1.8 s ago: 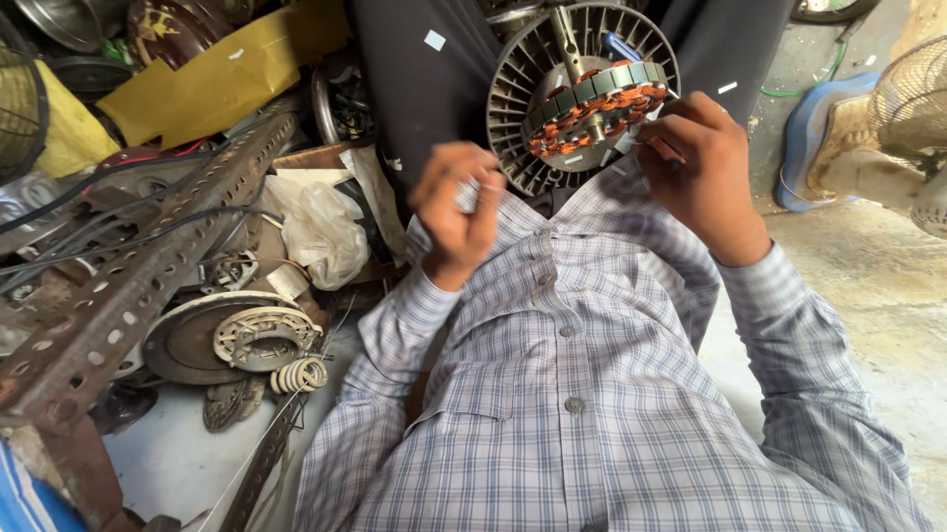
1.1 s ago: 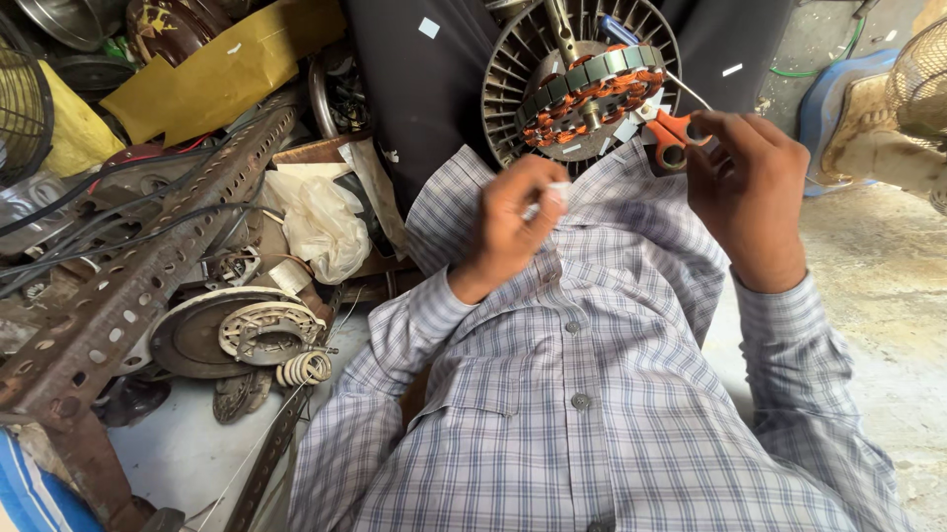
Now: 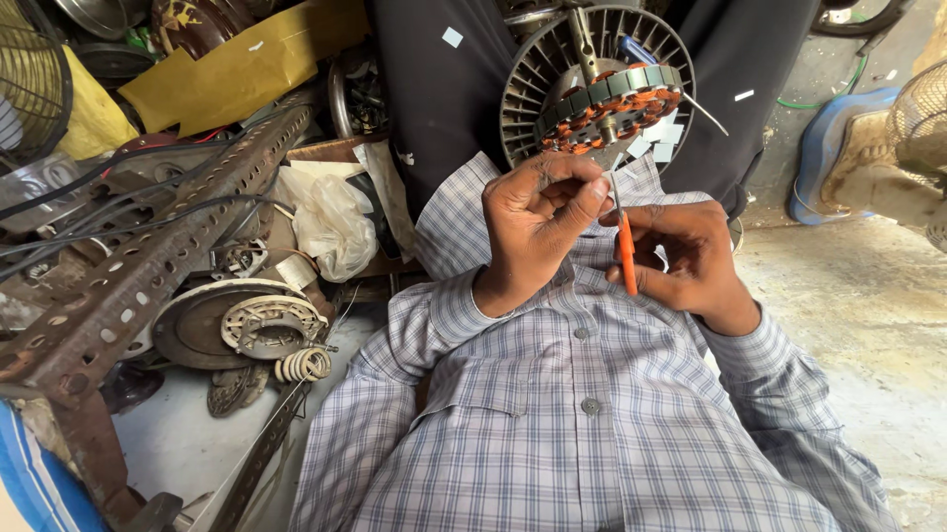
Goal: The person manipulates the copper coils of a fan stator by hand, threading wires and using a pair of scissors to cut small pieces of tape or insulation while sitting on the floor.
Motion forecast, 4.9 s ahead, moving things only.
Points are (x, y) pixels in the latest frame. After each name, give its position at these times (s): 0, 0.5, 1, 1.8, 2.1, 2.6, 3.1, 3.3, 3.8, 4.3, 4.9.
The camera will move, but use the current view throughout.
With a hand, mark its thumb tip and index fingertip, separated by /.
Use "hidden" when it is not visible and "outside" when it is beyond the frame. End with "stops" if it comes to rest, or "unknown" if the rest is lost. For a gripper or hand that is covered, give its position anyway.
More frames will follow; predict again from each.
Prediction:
orange-handled scissors: (624, 241) (648, 230) (664, 131) (685, 178) (641, 223) (615, 231) (619, 229) (659, 206) (689, 150) (651, 200) (591, 231)
small white insulation piece: hidden hidden hidden (644, 207) (600, 170) (602, 169) (597, 168) (572, 174) hidden hidden hidden
left hand: (598, 188)/(600, 174) (595, 185)/(596, 173) (519, 158)/(508, 144) (642, 211)/(632, 200) (596, 173)/(600, 176) (597, 168)/(602, 177) (588, 168)/(601, 181) (566, 175)/(567, 179) (522, 147)/(511, 151) (620, 234)/(609, 225) (567, 167)/(575, 185)
right hand: (612, 268)/(606, 220) (633, 242)/(638, 211) (658, 139)/(680, 119) (645, 219)/(663, 184) (613, 241)/(616, 205) (596, 263)/(590, 224) (602, 259)/(606, 232) (632, 217)/(640, 207) (680, 156)/(698, 141) (629, 232)/(636, 189) (570, 257)/(573, 220)

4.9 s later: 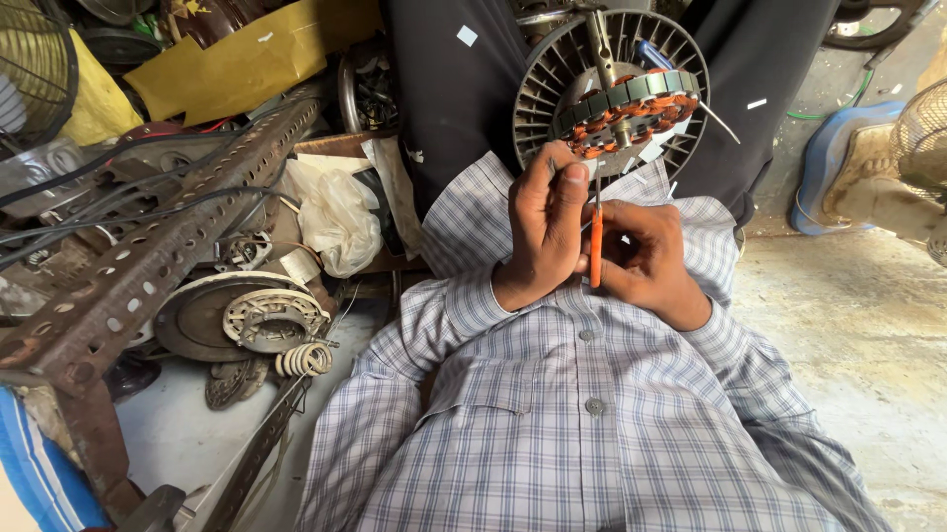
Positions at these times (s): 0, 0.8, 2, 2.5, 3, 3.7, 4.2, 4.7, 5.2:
orange-handled scissors: (596, 233) (600, 229) (685, 157) stops
small white insulation piece: (589, 168) (587, 164) (585, 202) (617, 204) (623, 213) (631, 203) (636, 203) (641, 206) (642, 208)
left hand: (576, 169)/(582, 187) (579, 166)/(581, 188) (582, 201)/(575, 222) (609, 208)/(609, 205) (619, 211)/(613, 216) (632, 208)/(622, 207) (635, 206)/(627, 197) (640, 200)/(632, 202) (642, 213)/(632, 208)
right hand: (574, 259)/(578, 222) (575, 252)/(578, 221) (673, 195)/(682, 172) (629, 201)/(634, 205) (640, 219)/(635, 211) (632, 204)/(640, 208) (645, 212)/(652, 209) (648, 213)/(653, 201) (649, 209)/(652, 200)

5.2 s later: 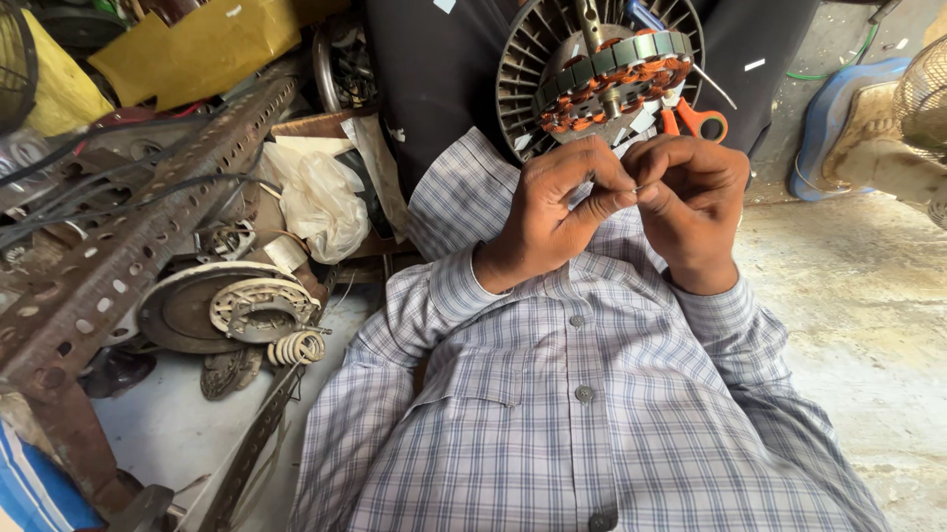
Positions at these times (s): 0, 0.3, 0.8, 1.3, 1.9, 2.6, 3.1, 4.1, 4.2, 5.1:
fan stator with copper coils and shaft: (611, 81) (611, 81) (599, 101) (578, 95) stops
small white insulation piece: (636, 191) (629, 172) (628, 105) (599, 112) (607, 118) (588, 104) (582, 105) (582, 109) (586, 115) (579, 104)
left hand: (636, 196)/(625, 190) (622, 171)/(613, 165) (592, 127)/(578, 81) (574, 111)/(571, 76) (577, 114)/(572, 77) (581, 111)/(570, 76) (575, 112)/(564, 88) (577, 110)/(563, 92) (573, 114)/(562, 90) (574, 120)/(558, 101)
right hand: (643, 191)/(647, 181) (619, 186)/(639, 169) (629, 97)/(655, 101) (610, 104)/(609, 109) (614, 113)/(623, 114) (597, 98)/(596, 91) (603, 108)/(583, 92) (604, 120)/(580, 102) (617, 126)/(588, 108) (599, 108)/(579, 96)

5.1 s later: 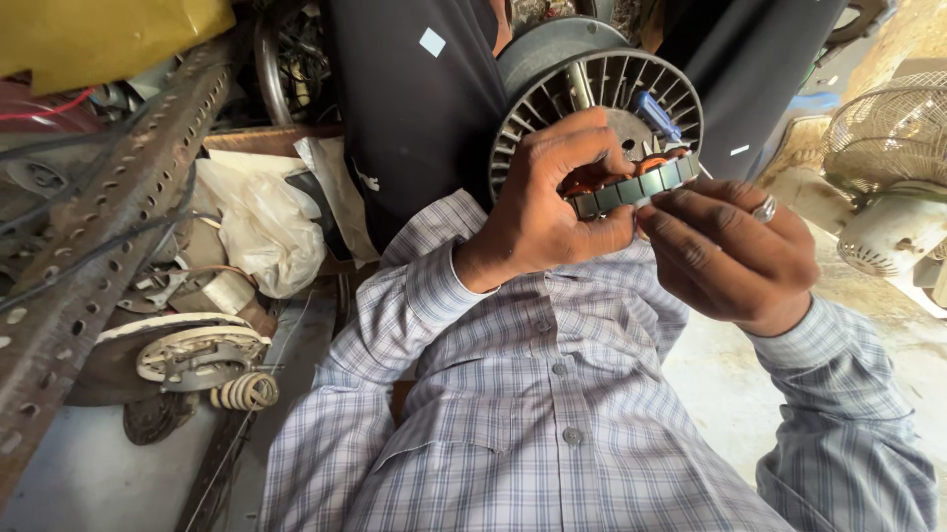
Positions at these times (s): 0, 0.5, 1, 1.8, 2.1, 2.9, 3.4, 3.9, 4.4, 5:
fan stator with copper coils and shaft: (630, 180) (686, 189) (662, 200) (654, 205) (671, 200) (632, 182) (630, 181) (626, 173) (621, 176) (602, 169)
small white insulation piece: (642, 204) hidden hidden (705, 214) (691, 213) (654, 210) (654, 206) (644, 197) hidden hidden
left hand: (626, 212)/(611, 188) (645, 199)/(633, 172) (625, 205)/(622, 172) (636, 220)/(624, 184) (650, 219)/(634, 189) (630, 215)/(626, 176) (636, 211)/(629, 188) (633, 207)/(625, 184) (612, 205)/(615, 169) (614, 227)/(609, 177)
right hand: (662, 209)/(648, 201) (670, 234)/(671, 209) (718, 214)/(725, 209) (701, 222)/(720, 188) (728, 236)/(726, 223) (668, 209)/(678, 207) (669, 197)/(670, 206) (659, 195)/(653, 185) (661, 212)/(662, 205) (646, 233)/(664, 216)

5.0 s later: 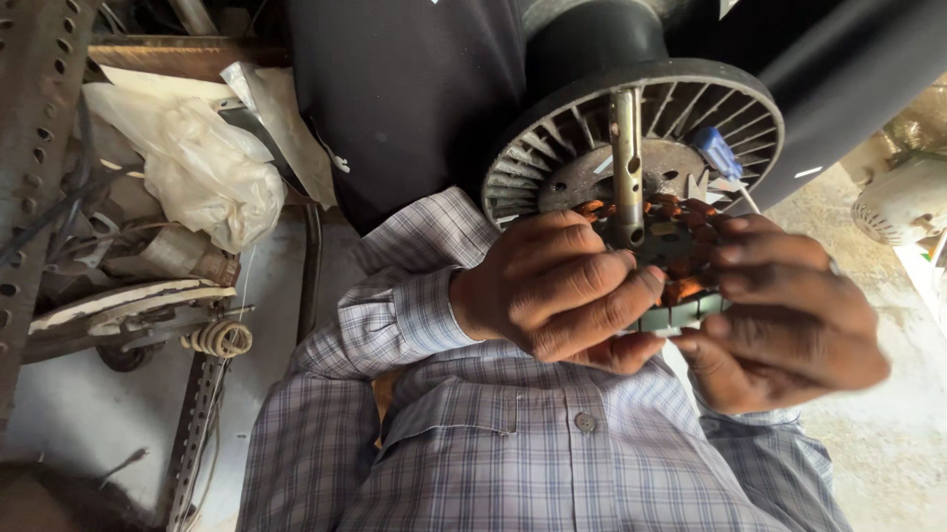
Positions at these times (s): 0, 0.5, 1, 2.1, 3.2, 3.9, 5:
fan stator with copper coils and shaft: (648, 259) (648, 245) (636, 248) (745, 295) stops
small white insulation piece: hidden hidden hidden hidden (642, 373) (655, 395) (675, 403)
left hand: (654, 344)/(657, 275) (652, 310)/(658, 274) (648, 324)/(647, 287) (576, 254)/(548, 248) (644, 402)/(632, 381) (659, 422)/(651, 399) (679, 425)/(670, 413)
right hand: (685, 336)/(709, 320) (666, 310)/(692, 315) (667, 339)/(725, 324) (666, 312)/(688, 318) (667, 357)/(653, 338) (636, 386)/(652, 375) (682, 397)/(682, 370)

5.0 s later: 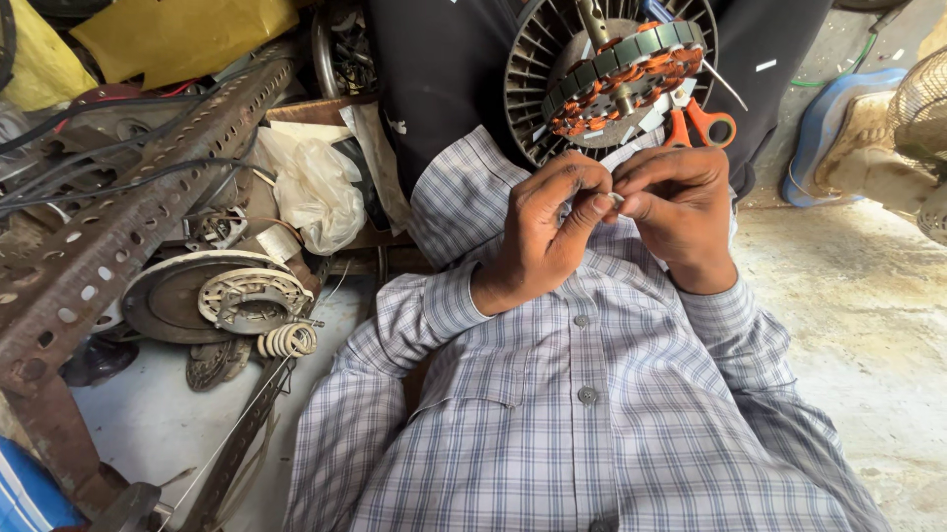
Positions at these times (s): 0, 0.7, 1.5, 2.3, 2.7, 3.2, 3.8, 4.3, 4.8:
fan stator with copper coils and shaft: (623, 77) (623, 77) (591, 87) (594, 94) (598, 93) (604, 99) (595, 109) (593, 115) (581, 113)
small white insulation piece: (617, 199) (618, 171) (612, 108) (597, 103) (601, 102) (597, 103) (592, 119) hidden hidden
left hand: (611, 194)/(609, 197) (611, 168)/(596, 144) (580, 116)/(581, 66) (590, 113)/(586, 85) (592, 110)/(589, 78) (592, 110)/(589, 85) (574, 120)/(571, 85) (581, 107)/(573, 95) (575, 95)/(562, 75)
right hand: (627, 203)/(626, 189) (634, 181)/(639, 166) (621, 103)/(626, 103) (610, 99)/(604, 92) (617, 100)/(608, 93) (602, 101)/(597, 95) (596, 119)/(629, 86) (600, 130)/(632, 112) (588, 107)/(623, 69)

